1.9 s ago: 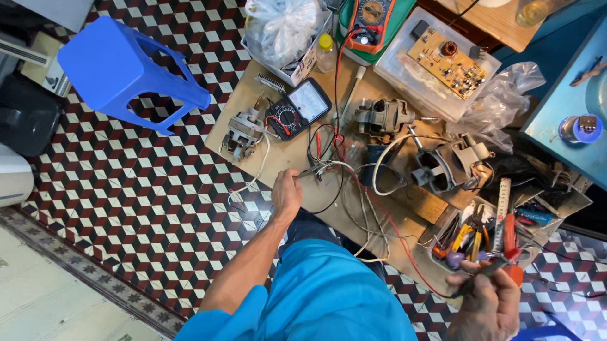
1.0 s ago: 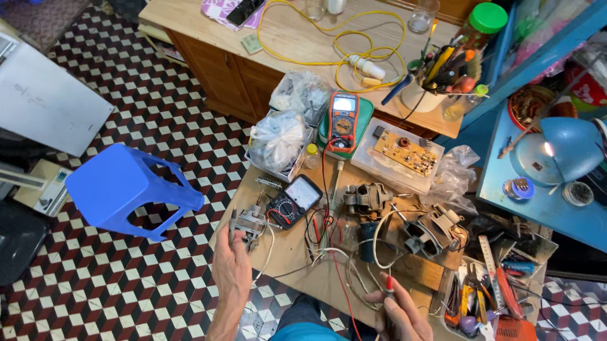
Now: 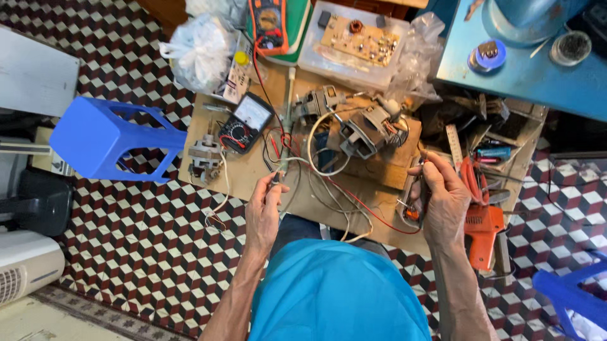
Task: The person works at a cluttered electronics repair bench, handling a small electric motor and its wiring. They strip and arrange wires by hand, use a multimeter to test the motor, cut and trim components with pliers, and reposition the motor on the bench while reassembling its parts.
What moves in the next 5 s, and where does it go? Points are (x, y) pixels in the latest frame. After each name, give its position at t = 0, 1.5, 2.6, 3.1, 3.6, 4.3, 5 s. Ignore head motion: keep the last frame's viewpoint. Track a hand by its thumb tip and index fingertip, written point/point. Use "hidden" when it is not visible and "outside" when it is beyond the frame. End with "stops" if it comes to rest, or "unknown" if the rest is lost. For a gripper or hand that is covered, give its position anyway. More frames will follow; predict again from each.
red multimeter test probe: (424, 188) (461, 195) (451, 176) (408, 208) (419, 208) (395, 204) (391, 202)
black multimeter test probe: (275, 180) (319, 235) (221, 150) (282, 177) (308, 186) (327, 187) (336, 191)
electric motor with capacitor: (368, 131) (368, 131) (368, 131) (368, 131) (361, 130) stops
white motor cable with wire ends: (311, 147) (311, 147) (307, 147) (310, 151) (316, 156) (354, 187) (356, 185)
left hand: (278, 187)/(281, 177) (332, 246)/(335, 240) (229, 136)/(250, 139) (296, 177)/(298, 176) (310, 184)/(314, 175) (343, 177)/(353, 173) (348, 178)/(355, 168)
right hand: (431, 168)/(424, 154) (493, 192)/(483, 180) (435, 160)/(427, 156) (389, 195)/(382, 191) (400, 190)/(392, 188) (376, 187)/(372, 190) (371, 186)/(368, 190)

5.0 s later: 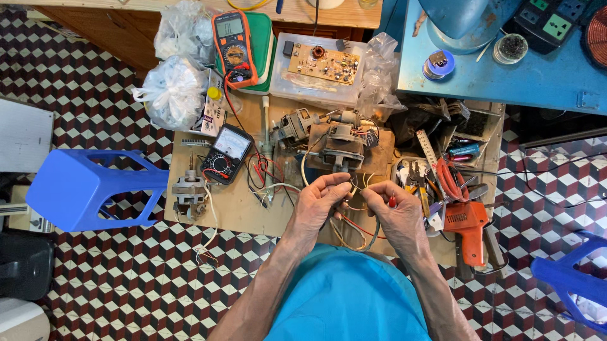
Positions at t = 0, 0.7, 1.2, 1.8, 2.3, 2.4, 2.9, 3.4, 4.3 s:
red multimeter test probe: (389, 205) (388, 199) (391, 194) (393, 190) (386, 194) (386, 195) (390, 198) (368, 204) (362, 191)
black multimeter test probe: (334, 202) (331, 202) (328, 206) (327, 209) (337, 211) (341, 211) (335, 194) (329, 193) (319, 186)
white motor cable with wire ends: (351, 194) (348, 192) (348, 192) (347, 191) (351, 188) (352, 188) (344, 183) (343, 185) (336, 182)
left hand: (344, 187)/(348, 177) (337, 180)/(346, 176) (333, 181)/(342, 176) (330, 180)/(338, 177) (339, 180)/(347, 180) (344, 180)/(349, 178) (333, 174)/(339, 176) (331, 177)/(337, 178) (317, 170)/(324, 168)
right hand: (367, 193)/(365, 196) (368, 187)/(362, 182) (372, 180)/(368, 180) (372, 178)/(370, 180) (370, 178)/(366, 176) (369, 178)/(364, 176) (399, 175)/(384, 160) (365, 179)/(351, 170) (361, 172)/(349, 162)

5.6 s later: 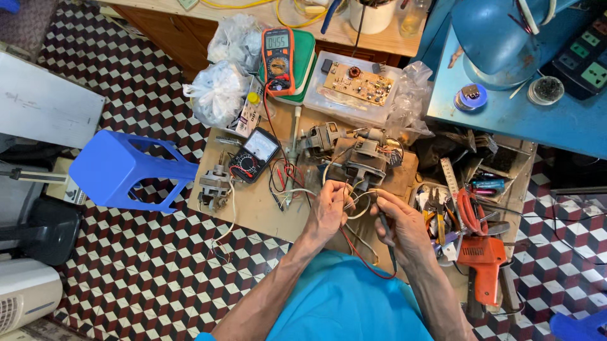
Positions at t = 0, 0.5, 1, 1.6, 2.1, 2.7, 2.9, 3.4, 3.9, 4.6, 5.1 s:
red multimeter test probe: (384, 224) (386, 230) (385, 218) (385, 214) (383, 213) (381, 222) (377, 222) (380, 220) (375, 217) stops
right hand: (384, 201)/(375, 190) (380, 211)/(370, 205) (377, 195)/(369, 185) (377, 195)/(369, 183) (379, 195)/(369, 184) (373, 202)/(366, 183) (368, 200)/(360, 185) (374, 197)/(366, 183) (369, 198)/(359, 187) stops

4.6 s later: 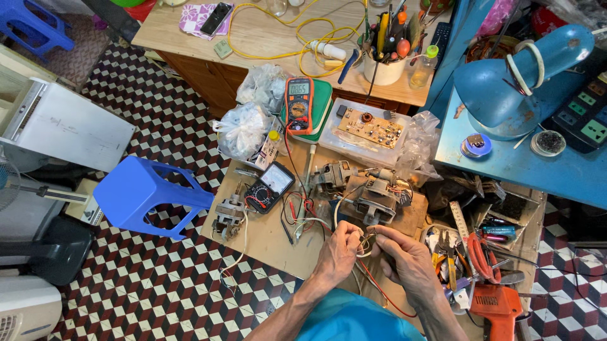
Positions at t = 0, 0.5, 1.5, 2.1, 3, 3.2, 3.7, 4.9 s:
red multimeter test probe: (387, 258) (389, 256) (437, 231) (429, 223) (413, 185) (407, 185) (444, 200) (448, 215)
black multimeter test probe: (351, 244) (352, 245) (340, 251) (339, 248) (347, 241) stops
left hand: (356, 232)/(357, 234) (357, 232)/(358, 234) (344, 236)/(352, 237) (342, 233)/(350, 235) (353, 229)/(359, 232) (355, 230)/(361, 235) (350, 230)/(357, 234) (354, 234)/(358, 236)
right hand: (384, 239)/(372, 229) (386, 237)/(375, 228) (434, 208)/(427, 201) (423, 200)/(418, 195) (409, 180)/(402, 173) (405, 181)/(402, 179) (436, 179)/(430, 180) (441, 195)/(435, 188)

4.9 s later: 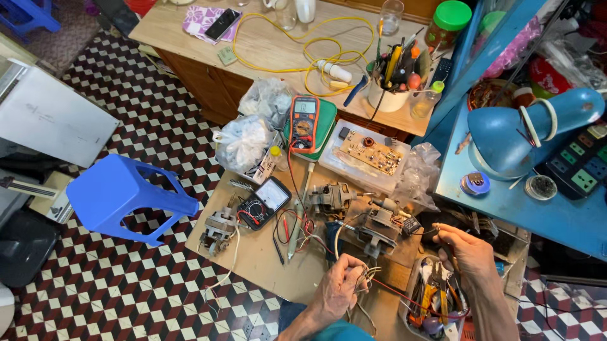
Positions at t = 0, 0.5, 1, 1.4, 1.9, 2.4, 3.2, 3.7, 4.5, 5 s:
red multimeter test probe: (450, 254) (444, 255) (430, 277) (430, 274) (431, 278) (435, 284) (432, 273) (434, 273) (441, 278) (440, 278)
black multimeter test probe: (352, 278) (350, 279) (381, 267) (400, 264) (405, 266) (404, 267) (404, 261) (405, 264) (360, 272) (352, 251)
white motor cable with wire ends: (363, 277) (362, 277) (394, 262) (412, 260) (417, 264) (416, 269) (414, 265) (416, 268) (371, 285) (369, 282)
left hand: (359, 269)/(361, 270) (356, 269)/(359, 272) (391, 257)/(397, 255) (410, 259)/(412, 258) (416, 264)/(418, 260) (414, 265)/(415, 259) (411, 260)/(412, 257) (413, 266)/(413, 262) (370, 273)/(372, 269) (360, 261)/(361, 257)
right hand: (444, 233)/(437, 225) (441, 237)/(435, 229) (429, 255)/(423, 245) (431, 252)/(422, 242) (430, 255)/(419, 246) (428, 258)/(420, 250) (428, 252)/(419, 245) (429, 253)/(420, 246) (438, 256)/(429, 246) (437, 254)/(427, 244)

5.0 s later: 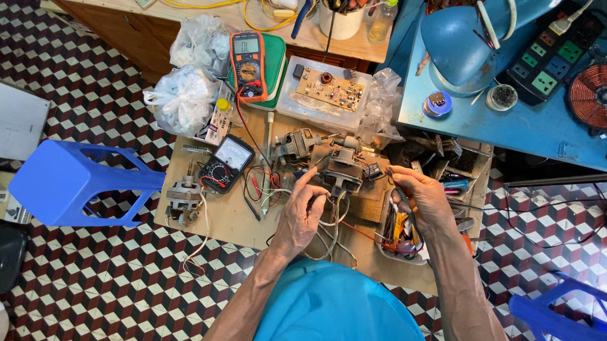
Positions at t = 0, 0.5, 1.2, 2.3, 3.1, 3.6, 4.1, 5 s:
red multimeter test probe: (403, 199) (400, 191) (398, 190) (274, 188) (236, 170) (233, 162) (240, 166) (245, 173)
black multimeter test probe: (313, 189) (311, 185) (309, 187) (246, 172) (230, 162) (227, 156) (236, 160) (240, 166)
white motor cable with wire ends: (336, 216) (334, 212) (332, 211) (278, 163) (278, 163) (278, 163) (278, 163) hidden
orange digital multimeter: (249, 67) (249, 67) (249, 67) (249, 67) (252, 65) (256, 69) (257, 77) (252, 79)
left hand: (321, 197)/(323, 193) (323, 193)/(325, 190) (319, 194)/(321, 189) (251, 162)/(260, 163) (231, 162)/(241, 167) (228, 157)/(236, 162) (236, 161)/(243, 167) (240, 165)/(249, 172)
right hand: (398, 176)/(389, 169) (396, 174)/(388, 167) (396, 174)/(389, 167) (277, 147)/(261, 152) (226, 59)/(236, 57) (230, 62)/(241, 64) (237, 67)/(248, 70) (235, 68)/(245, 75)

